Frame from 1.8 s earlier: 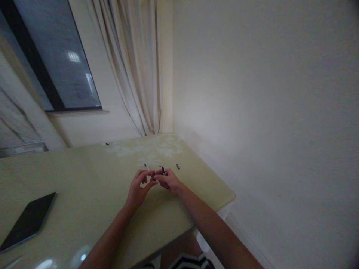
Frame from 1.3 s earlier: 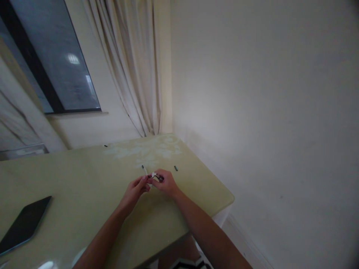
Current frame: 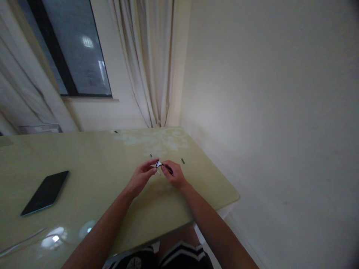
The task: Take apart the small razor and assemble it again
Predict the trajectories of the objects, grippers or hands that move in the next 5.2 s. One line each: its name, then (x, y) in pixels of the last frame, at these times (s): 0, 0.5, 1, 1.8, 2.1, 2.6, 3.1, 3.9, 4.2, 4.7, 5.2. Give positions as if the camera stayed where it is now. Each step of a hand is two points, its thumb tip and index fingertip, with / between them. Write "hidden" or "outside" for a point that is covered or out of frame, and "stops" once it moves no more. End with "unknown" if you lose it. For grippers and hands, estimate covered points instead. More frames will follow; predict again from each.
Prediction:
black and silver razor handle: (166, 167) (167, 168) (167, 168) (166, 167) (166, 167) (187, 155) (190, 155) (190, 162) stops
razor blade cartridge: (156, 164) (157, 165) (156, 166) (155, 164) (155, 164) (181, 149) (183, 151) (185, 155) stops
razor blade cartridge: (183, 161) (183, 161) (183, 161) (183, 161) (183, 161) (183, 161) (183, 161) (179, 161) (166, 165) (154, 163) (161, 167)
white toothbrush with dark bristles: (155, 165) (155, 165) (155, 165) (155, 165) (155, 165) (155, 165) (161, 163) (175, 157) (181, 155) (159, 157) (167, 158)
left hand: (158, 169)/(158, 160) (158, 169)/(158, 161) (159, 170)/(158, 162) (158, 168)/(157, 161) (158, 167)/(157, 163) (160, 168)/(154, 171) (155, 169)/(153, 175) (182, 163)/(179, 161) (168, 167)/(166, 161) (157, 165)/(153, 161) (161, 169)/(159, 168)
right hand: (162, 167)/(159, 167) (162, 168)/(158, 166) (161, 169)/(157, 167) (160, 167)/(157, 166) (159, 168)/(157, 166) (183, 154)/(182, 154) (185, 154)/(185, 157) unknown

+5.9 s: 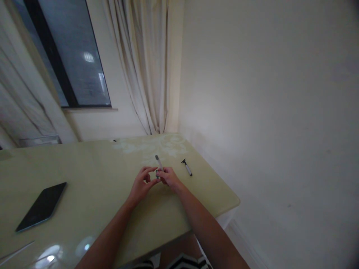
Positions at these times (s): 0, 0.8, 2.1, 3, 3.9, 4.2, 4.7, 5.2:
razor blade cartridge: (158, 175) (147, 167) (145, 166) (150, 170) stops
left hand: (159, 177)/(157, 169) (149, 171)/(147, 165) (148, 170)/(145, 164) (152, 172)/(150, 166) stops
right hand: (156, 173)/(159, 175) (157, 170)/(154, 164) (158, 170)/(155, 162) (158, 169)/(156, 169) (158, 169)/(157, 171) stops

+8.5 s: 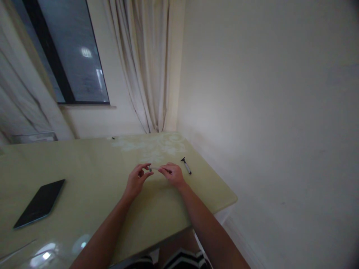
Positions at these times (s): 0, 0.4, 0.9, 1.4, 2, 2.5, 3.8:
razor blade cartridge: (150, 168) (149, 167) (149, 168) (150, 168) (150, 168) (164, 177) (143, 170)
white toothbrush with dark bristles: (160, 170) (159, 170) (159, 172) (158, 173) (161, 167) (198, 160) (192, 160)
left hand: (152, 170)/(150, 165) (151, 171)/(150, 164) (152, 171)/(150, 165) (152, 172)/(151, 166) (152, 172)/(150, 165) (166, 179)/(163, 174) (144, 171)/(142, 168)
right hand: (157, 168)/(157, 170) (156, 170)/(156, 171) (156, 170)/(156, 171) (155, 171)/(155, 173) (160, 166)/(159, 169) (197, 160)/(195, 162) (186, 166)/(187, 165)

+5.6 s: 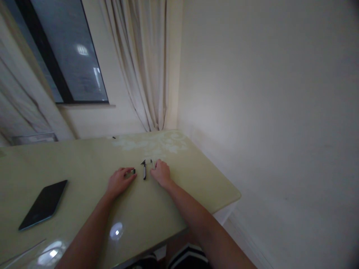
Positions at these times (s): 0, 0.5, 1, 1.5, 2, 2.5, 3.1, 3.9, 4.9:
black and silver razor handle: (145, 170) (145, 170) (145, 170) (145, 170) (144, 171) (164, 168) (167, 177) (190, 162) (174, 171)
razor blade cartridge: (143, 161) (143, 161) (143, 161) (143, 161) (143, 162) (165, 159) (157, 171) (178, 166) (183, 165)
razor blade cartridge: (134, 171) (134, 172) (134, 172) (134, 172) (134, 172) (134, 172) (134, 172) (134, 172) (153, 168)
left hand: (135, 174)/(133, 170) (135, 174)/(133, 170) (134, 174)/(133, 170) (134, 174)/(133, 170) (145, 173)/(139, 181) (161, 177)/(159, 183) (157, 175)/(159, 168) (180, 168)/(179, 164) (152, 171)/(152, 165)
right hand: (154, 170)/(156, 167) (153, 173)/(156, 174) (152, 174)/(156, 174) (154, 170)/(159, 175) (172, 163)/(178, 168) (164, 163)/(161, 169) (161, 171)/(163, 180) (195, 149)/(190, 157) (166, 167)/(165, 170)

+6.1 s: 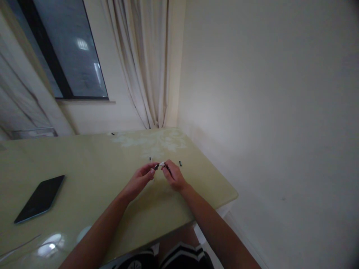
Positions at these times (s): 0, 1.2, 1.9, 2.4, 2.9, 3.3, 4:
black and silver razor handle: (167, 168) (165, 171) (166, 170) (165, 170) (177, 155) (186, 160) (186, 159)
razor blade cartridge: (156, 167) (156, 168) (156, 168) (155, 167) (172, 150) (183, 156) (184, 157)
white toothbrush with dark bristles: (152, 167) (152, 167) (152, 167) (152, 167) (152, 167) (153, 169) (196, 151)
left hand: (155, 170)/(158, 165) (157, 172)/(157, 165) (157, 172)/(157, 165) (157, 171)/(157, 164) (154, 166)/(151, 167) (151, 174)/(148, 180) (179, 166)/(177, 161)
right hand: (162, 169)/(160, 168) (161, 171)/(157, 173) (161, 170)/(156, 173) (159, 170)/(156, 173) (175, 157)/(173, 157) (186, 159)/(185, 163) (192, 152)/(183, 156)

